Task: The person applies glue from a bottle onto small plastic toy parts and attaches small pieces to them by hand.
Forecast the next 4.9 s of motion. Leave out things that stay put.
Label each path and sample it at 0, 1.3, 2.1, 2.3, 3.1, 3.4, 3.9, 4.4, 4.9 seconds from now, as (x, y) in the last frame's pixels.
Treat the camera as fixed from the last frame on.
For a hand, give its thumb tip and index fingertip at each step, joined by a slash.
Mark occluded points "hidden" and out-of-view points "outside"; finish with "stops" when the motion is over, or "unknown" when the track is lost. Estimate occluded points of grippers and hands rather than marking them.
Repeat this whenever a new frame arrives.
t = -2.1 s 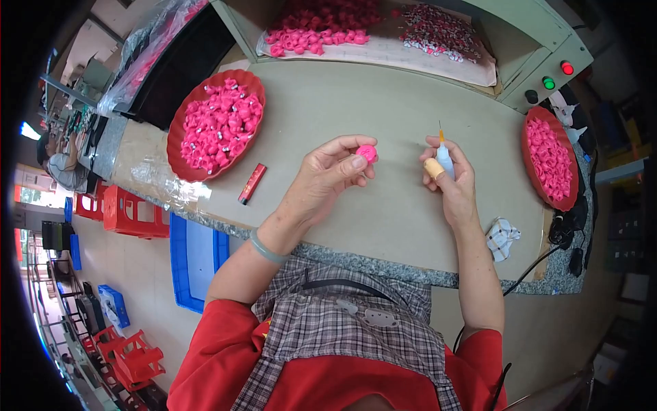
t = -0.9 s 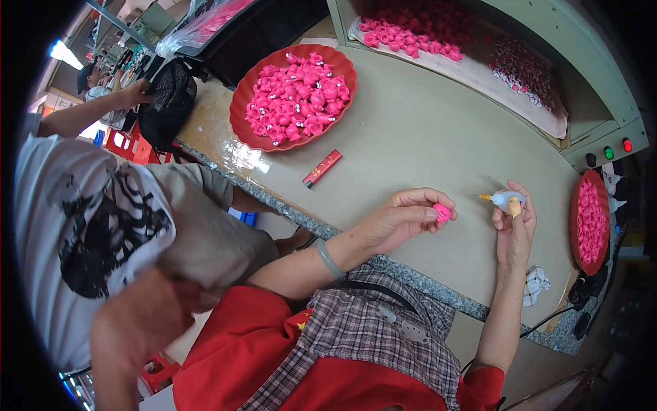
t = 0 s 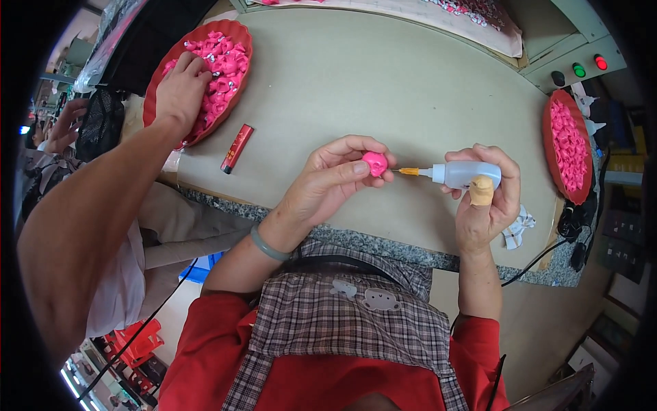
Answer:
glue bottle with orange nozzle: (460, 174) (449, 179) (450, 179) (450, 179) (450, 180) (447, 185) stops
right hand: (482, 177)/(479, 145) (465, 186)/(471, 156) (466, 186)/(470, 156) (465, 186)/(470, 157) (463, 188)/(470, 160) (453, 202)/(469, 168) (455, 202)/(471, 168) (447, 201)/(467, 170) unknown

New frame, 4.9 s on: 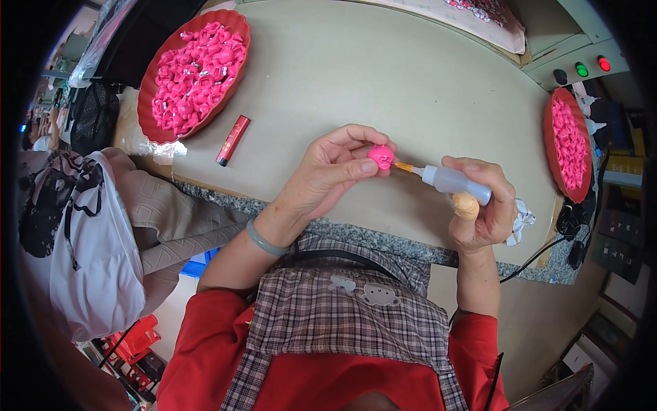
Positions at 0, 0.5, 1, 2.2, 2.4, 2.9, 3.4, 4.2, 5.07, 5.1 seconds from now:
glue bottle with orange nozzle: (451, 181) (449, 182) (450, 182) (447, 183) (449, 183) (450, 182) (449, 181) (499, 77) (475, 11) (478, 11)
left hand: (373, 164)/(383, 140) (374, 166)/(385, 141) (376, 167)/(384, 141) (376, 166)/(386, 141) (375, 164)/(386, 140) (377, 159)/(391, 146) (374, 157)/(389, 144) (374, 167)/(389, 155) (378, 172)/(393, 160) (378, 172)/(393, 159)

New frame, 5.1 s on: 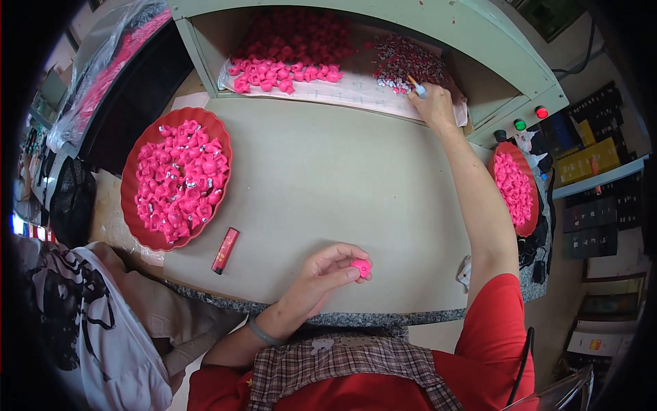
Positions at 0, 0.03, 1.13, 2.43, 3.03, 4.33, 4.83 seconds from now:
pink plastic toy body: (360, 268) (360, 268) (363, 270) (371, 284) (371, 277) (370, 281) (372, 295)
glue bottle with orange nozzle: (421, 90) (424, 91) (425, 261) (415, 278) (420, 282) (405, 303) (410, 296)
small white toy eye piece: hidden hidden (395, 255) (382, 269) (385, 274) (379, 285) (379, 298)
left hand: (356, 272)/(366, 259) (356, 271)/(366, 259) (359, 270)/(371, 258) (372, 287)/(379, 274) (369, 279)/(376, 265) (371, 283)/(378, 269) (371, 295)/(379, 285)
right hand: (413, 95)/(421, 89) (413, 97)/(421, 91) (395, 259)/(393, 254) (385, 274)/(384, 266) (388, 278)/(388, 268) (378, 290)/(383, 279) (378, 300)/(383, 284)

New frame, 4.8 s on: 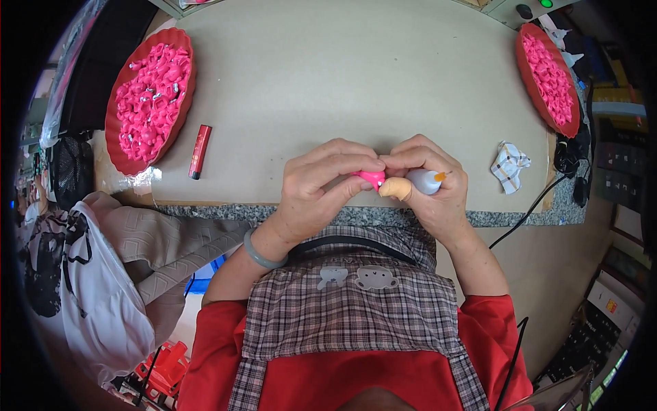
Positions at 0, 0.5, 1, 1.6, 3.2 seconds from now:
pink plastic toy body: (372, 179) (375, 182) (379, 185) (381, 187) (386, 193)
small white toy eye piece: (381, 183) (381, 185) (382, 194) (385, 194) (393, 197)
left hand: (371, 179)/(379, 164) (373, 180)/(380, 166) (371, 185)/(371, 175) (375, 189)/(374, 181) (385, 198)/(375, 188)
right hand: (379, 186)/(386, 163) (383, 186)/(386, 159) (379, 196)/(375, 169) (383, 199)/(382, 176) (395, 197)/(387, 186)

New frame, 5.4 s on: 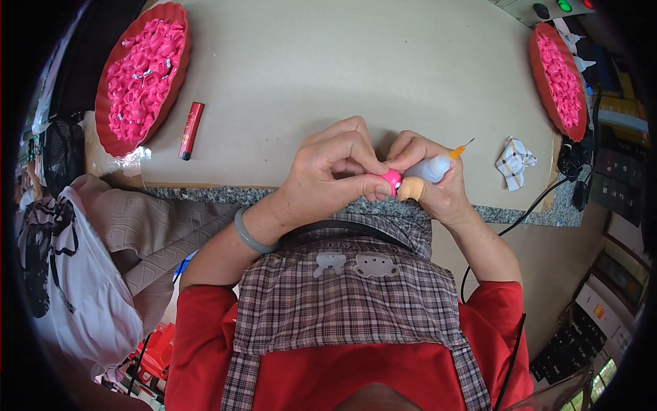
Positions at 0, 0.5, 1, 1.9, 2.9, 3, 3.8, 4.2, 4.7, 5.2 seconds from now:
pink plastic toy body: (391, 181) (394, 173) (385, 158) (393, 153) (385, 159) (390, 162) (393, 166) stops
glue bottle with orange nozzle: (432, 169) (442, 185) (419, 206) (437, 180) (432, 191) (434, 193) (437, 199) (438, 200) (439, 201) (441, 195)
left hand: (389, 186)/(381, 177) (386, 184)/(388, 151) (376, 159)/(380, 125) (383, 166)/(395, 136) (379, 171)/(388, 144) (380, 171)/(388, 144) (387, 178)/(391, 148) stops
right hand: (397, 186)/(391, 172) (392, 191)/(399, 164) (381, 182)/(388, 152) (391, 161)/(405, 140) (386, 168)/(400, 148) (382, 174)/(403, 149) (381, 179)/(405, 151) (382, 182)/(406, 154) (382, 185)/(404, 154) (384, 180)/(405, 149)

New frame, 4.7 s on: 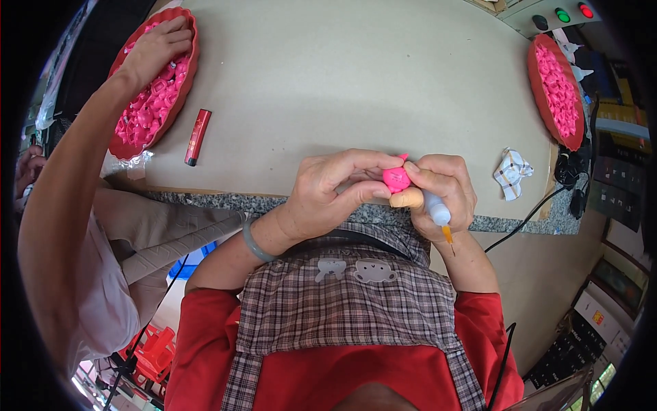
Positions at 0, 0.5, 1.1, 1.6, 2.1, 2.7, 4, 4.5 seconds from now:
pink plastic toy body: (396, 178) (397, 174) (397, 171) (384, 165) (380, 163) (377, 162) (374, 163) (380, 155)
glue bottle with orange nozzle: (437, 210) (439, 204) (448, 176) (439, 177) (435, 173) (433, 175) (429, 185) (428, 176)
small white toy eye piece: hidden hidden (402, 176) (388, 161) (382, 153) (379, 149) (390, 163) hidden
left hand: (388, 190)/(396, 163) (389, 187)/(396, 159) (387, 175)/(403, 152) (380, 168)/(391, 151) (376, 164)/(387, 144) (373, 158)/(387, 142) (374, 167)/(386, 150) (374, 158)/(384, 146)
right hand: (384, 194)/(404, 165) (385, 189)/(406, 159) (408, 172)/(405, 158) (403, 169)/(393, 163) (396, 167)/(391, 162) (387, 167)/(393, 169) (399, 171)/(399, 159) (402, 163)/(403, 156)

